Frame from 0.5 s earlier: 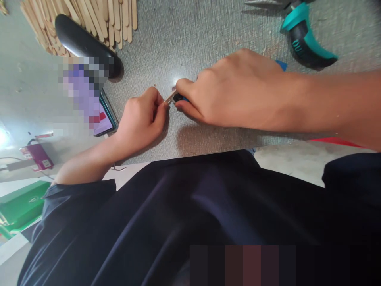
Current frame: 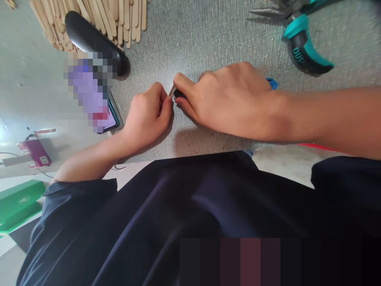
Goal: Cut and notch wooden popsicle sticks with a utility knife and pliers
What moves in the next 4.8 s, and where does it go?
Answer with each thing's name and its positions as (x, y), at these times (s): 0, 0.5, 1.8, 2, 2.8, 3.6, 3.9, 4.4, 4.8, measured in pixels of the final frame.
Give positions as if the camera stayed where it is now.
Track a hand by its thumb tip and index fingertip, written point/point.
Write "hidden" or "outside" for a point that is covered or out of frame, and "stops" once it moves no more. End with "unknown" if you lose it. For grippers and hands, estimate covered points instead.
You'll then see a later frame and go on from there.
notched wooden popsicle stick: (171, 93) (169, 86) (185, 113) (184, 116) (185, 117) stops
blue utility knife: (180, 95) (184, 95) (210, 74) (213, 106) (202, 115) (196, 118) (195, 117) (198, 122) (196, 123)
left hand: (168, 97)/(164, 106) (168, 88)/(160, 98) (184, 132)/(179, 127) (184, 139)/(180, 127) (177, 137)/(179, 133) (176, 137)/(179, 145) (174, 138)/(177, 147) stops
right hand: (177, 101)/(180, 88) (181, 101)/(176, 76) (195, 85)/(208, 92) (199, 114)/(219, 121) (194, 117)/(204, 130) (198, 121)/(202, 131) (196, 119)/(203, 129) (195, 125)/(204, 131) (194, 126)/(203, 131)

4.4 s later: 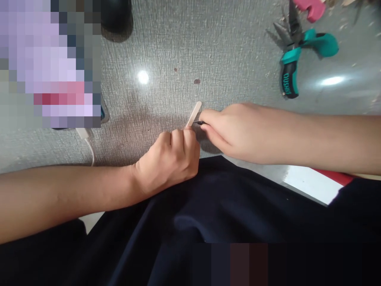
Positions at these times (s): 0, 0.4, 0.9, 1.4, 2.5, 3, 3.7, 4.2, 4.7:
notched wooden popsicle stick: (192, 118) (192, 120) (192, 119) (190, 118) (193, 88) (194, 86) (193, 92) (190, 93) (191, 106)
blue utility knife: (201, 123) (201, 123) (200, 123) hidden (246, 121) (248, 119) (250, 130) (250, 128) (262, 130)
left hand: (182, 138)/(177, 149) (184, 139)/(179, 151) (185, 138)/(178, 149) (178, 143)/(177, 157) (190, 104)/(184, 115) (197, 102)/(181, 110) (192, 99)/(181, 107) (189, 100)/(181, 109) (186, 112)/(183, 121)
right hand: (202, 127)/(203, 132) (203, 128)/(203, 132) (209, 131)/(206, 133) (216, 130)/(202, 122) (199, 110)/(205, 121) (199, 114)/(208, 115) (202, 122)/(205, 120) (199, 126)/(203, 119) (201, 127)/(215, 131)

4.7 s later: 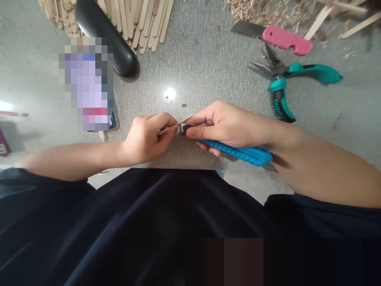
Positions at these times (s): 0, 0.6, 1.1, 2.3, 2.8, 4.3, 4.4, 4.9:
notched wooden popsicle stick: (178, 124) (179, 120) (180, 125) (181, 113) (179, 109) stops
blue utility knife: (226, 149) (225, 147) (227, 149) (204, 123) (203, 114) (209, 110) (209, 111) (211, 112)
left hand: (173, 128)/(172, 135) (172, 123)/(169, 132) (172, 129)/(171, 135) (173, 115)/(171, 123) (173, 111)/(167, 121) (174, 107)/(167, 119) (173, 109)/(168, 119) (170, 111)/(169, 121)
right hand: (175, 140)/(191, 145) (172, 135)/(181, 140) (173, 138)/(189, 145) (181, 131)/(191, 134) (187, 119)/(200, 113) (187, 121)/(200, 109) (186, 124)/(199, 110) (190, 126)/(199, 106)

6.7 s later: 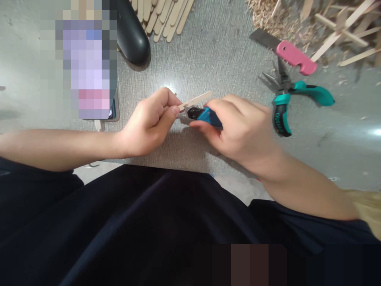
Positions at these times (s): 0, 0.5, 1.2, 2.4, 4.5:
blue utility knife: (210, 117) (232, 97) (208, 117) (210, 115) (215, 118)
left hand: (182, 108)/(175, 117) (181, 108)/(173, 114) (183, 109)/(176, 116) (184, 105)/(175, 115) (177, 103)/(168, 106)
right hand: (188, 126)/(199, 114) (211, 109)/(217, 94) (185, 128)/(195, 109) (188, 124)/(198, 115) (194, 128)/(197, 113)

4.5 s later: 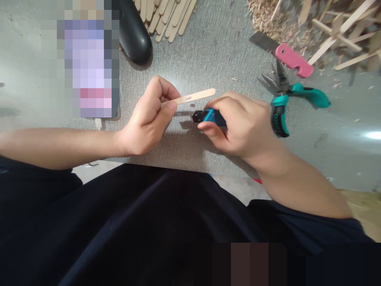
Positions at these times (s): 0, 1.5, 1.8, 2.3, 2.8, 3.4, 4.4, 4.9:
blue utility knife: (215, 118) (216, 136) (216, 139) (213, 141) (217, 141) (199, 104) (219, 93) (219, 93)
teal and black needle-nose pliers: (285, 93) (285, 93) (285, 93) (285, 93) (285, 93) (285, 93) (304, 87) (239, 104)
left hand: (179, 102)/(169, 106) (185, 107)/(185, 117) (186, 107)/(184, 115) (184, 111)/(187, 116) (186, 102)/(183, 114) (192, 106)/(178, 121) (186, 105)/(174, 116) (187, 109)/(175, 123)
right hand: (194, 128)/(197, 113) (198, 101)/(190, 128) (195, 105)/(191, 131) (193, 99)/(189, 130) (192, 102)/(189, 135) (187, 106)/(194, 98) (293, 94)/(288, 81) (221, 107)/(224, 96)

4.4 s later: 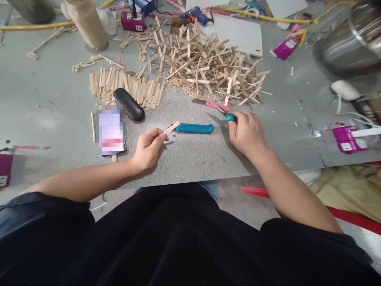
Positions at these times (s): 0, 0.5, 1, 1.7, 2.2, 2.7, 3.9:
notched wooden popsicle stick: (169, 130) (170, 135) (172, 138) (172, 142) (172, 145) (171, 138) (174, 141)
teal and black needle-nose pliers: (230, 118) (197, 130) (197, 132) (196, 137) (198, 141) (202, 135) (197, 136)
left hand: (171, 135)/(166, 143) (172, 137)/(168, 147) (175, 140)/(168, 151) (179, 146)/(166, 143) (175, 146)/(167, 145) (168, 134)/(164, 142) (179, 146)/(169, 150)
right hand: (229, 122)/(225, 116) (191, 134)/(191, 128) (192, 139)/(188, 127) (193, 146)/(185, 134) (193, 153)/(191, 143) (196, 140)/(196, 135) (193, 147)/(186, 132)

